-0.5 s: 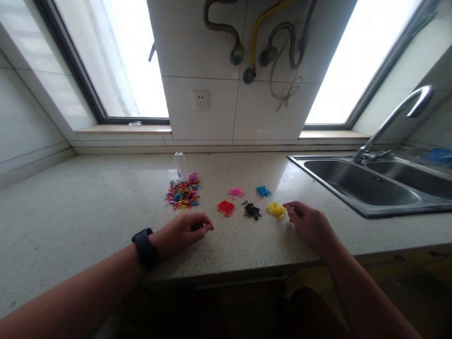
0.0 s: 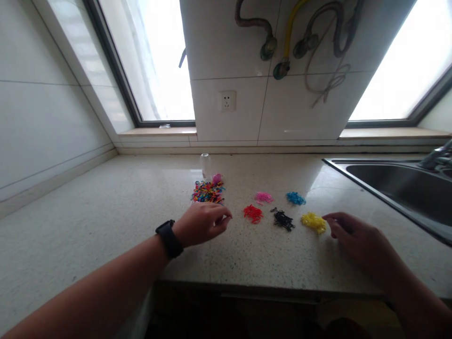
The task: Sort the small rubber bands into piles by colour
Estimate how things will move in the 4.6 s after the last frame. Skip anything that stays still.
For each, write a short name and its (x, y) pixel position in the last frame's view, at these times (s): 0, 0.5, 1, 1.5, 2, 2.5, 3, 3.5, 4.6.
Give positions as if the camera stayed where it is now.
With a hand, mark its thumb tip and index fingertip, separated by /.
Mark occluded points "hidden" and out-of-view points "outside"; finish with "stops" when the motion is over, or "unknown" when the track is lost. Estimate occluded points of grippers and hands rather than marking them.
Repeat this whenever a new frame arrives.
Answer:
yellow rubber band: hidden hidden hidden hidden hidden hidden hidden (208, 191) (254, 233)
left hand: (227, 220)/(230, 221) (209, 201)/(212, 198) (209, 198)/(210, 198) (207, 193)/(208, 194) (206, 194)/(208, 193) (206, 194)/(206, 193) (205, 193)/(207, 190) (212, 193)/(210, 191) (255, 232)/(256, 230)

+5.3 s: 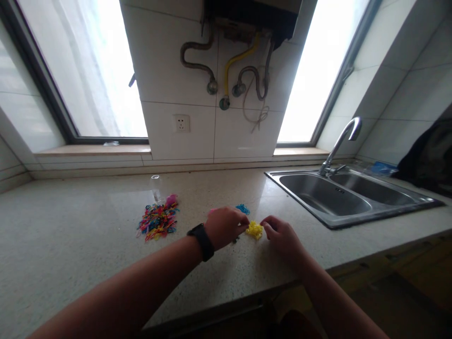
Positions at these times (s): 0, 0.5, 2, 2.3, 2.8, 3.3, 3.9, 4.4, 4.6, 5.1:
red rubber band: hidden hidden hidden hidden hidden hidden hidden hidden (167, 206) (192, 224)
left hand: (249, 226)/(248, 228) (240, 229)/(240, 230) (186, 231)/(189, 234) (190, 245)/(191, 248) (167, 215)/(169, 216) (145, 208)/(147, 210) (146, 213)/(148, 213) (153, 206)/(154, 208) (166, 207)/(167, 209) (189, 224)/(190, 229)
right hand: (264, 224)/(261, 227) (265, 224)/(262, 228) (255, 195)/(253, 199) (255, 195)/(254, 200) (257, 193)/(256, 198) (257, 191)/(256, 197) (256, 192)/(255, 197) stops

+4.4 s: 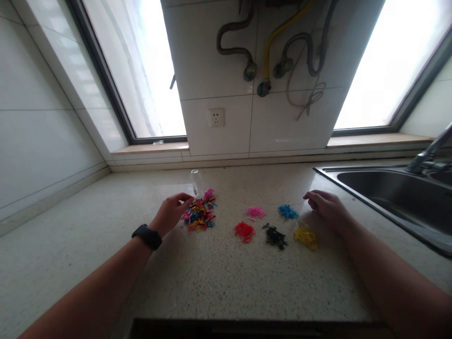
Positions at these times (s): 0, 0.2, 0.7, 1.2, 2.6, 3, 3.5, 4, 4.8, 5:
red rubber band: hidden (206, 200) (234, 222) (238, 233) hidden hidden hidden hidden hidden hidden
left hand: (194, 200)/(194, 202) (206, 202)/(206, 203) (231, 223)/(231, 228) (233, 236)/(234, 239) (236, 242)/(239, 241) (231, 237)/(232, 238) (232, 242)/(228, 244) (229, 243)/(232, 241) (230, 251)/(233, 251) (229, 250)/(234, 250)
right hand: (306, 192)/(304, 199) (306, 193)/(304, 199) (304, 193)/(302, 200) (304, 194)/(302, 200) (302, 195)/(301, 202) (300, 195)/(298, 201) (300, 197)/(298, 203) (300, 199)/(298, 204) (277, 198)/(276, 199) (240, 207)/(239, 206)

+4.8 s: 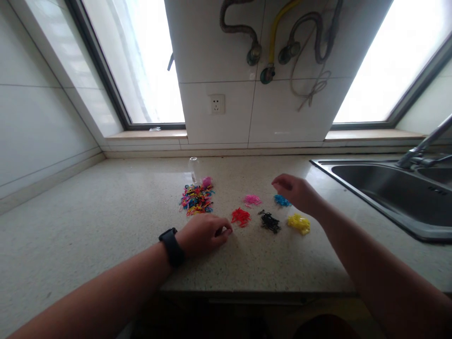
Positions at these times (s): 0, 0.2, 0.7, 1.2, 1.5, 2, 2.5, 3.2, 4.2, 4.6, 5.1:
black rubber band: hidden hidden hidden (212, 197) (217, 200) (226, 200) (226, 204) (226, 207) stops
pink rubber band: hidden hidden hidden hidden hidden hidden hidden (230, 201) (235, 192) (265, 177) (271, 181)
left hand: (228, 233)/(230, 234) (227, 233)/(231, 233) (226, 232)/(230, 233) (226, 232)/(230, 233) (225, 232)/(231, 233) (225, 230)/(230, 231) (225, 212)/(224, 211) (223, 211)/(221, 216) stops
right hand: (274, 186)/(273, 187) (238, 194)/(237, 193) (210, 203)/(210, 202) (213, 197)/(213, 197) (217, 196)/(218, 198) (230, 196)/(230, 196) (229, 201)/(229, 201) (230, 201)/(231, 201) (236, 192)/(237, 193) (266, 177)/(268, 180) (275, 180)/(276, 180)

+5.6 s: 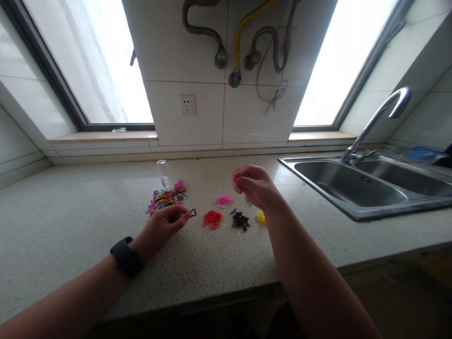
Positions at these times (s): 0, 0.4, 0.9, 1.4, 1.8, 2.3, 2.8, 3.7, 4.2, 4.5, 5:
black rubber band: (193, 213) (194, 214) (195, 215) (195, 215) (201, 222) (206, 239) (226, 238) hidden hidden hidden hidden
pink rubber band: (235, 180) (223, 197) hidden hidden hidden hidden hidden hidden hidden hidden hidden
left hand: (190, 215)/(189, 219) (191, 217)/(190, 221) (191, 219)/(191, 221) (191, 219)/(192, 222) (196, 225)/(195, 229) (204, 238)/(203, 245) (223, 237)/(220, 246) (243, 210)/(236, 214) (231, 218)/(228, 221) (196, 219)/(201, 218) (192, 220)/(196, 221)
right hand: (233, 181)/(232, 179) (225, 196)/(223, 196) (234, 182)/(229, 181) (274, 183)/(271, 183) (269, 185)/(266, 185) stops

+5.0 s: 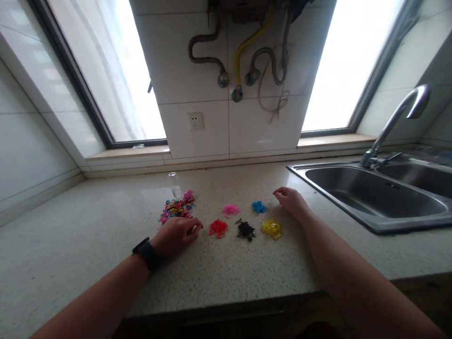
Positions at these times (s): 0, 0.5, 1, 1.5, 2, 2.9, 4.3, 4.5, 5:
small tangle of rubber bands: hidden hidden hidden hidden hidden hidden (213, 223) (219, 223) (222, 226)
left hand: (199, 228)/(203, 229) (199, 226)/(203, 227) (178, 202)/(179, 196) (175, 206)/(176, 205) (174, 202)/(177, 202) (175, 199)/(177, 197) (214, 217)/(213, 214) (218, 220)/(218, 218) (220, 223)/(219, 221)
right hand: (276, 194)/(274, 194) (276, 194)/(274, 194) (276, 192)/(274, 194) (275, 193)/(274, 194) (276, 193)/(274, 194) (275, 193)/(274, 194) (251, 206)/(249, 207) (229, 224)/(229, 219) (226, 229)/(229, 228)

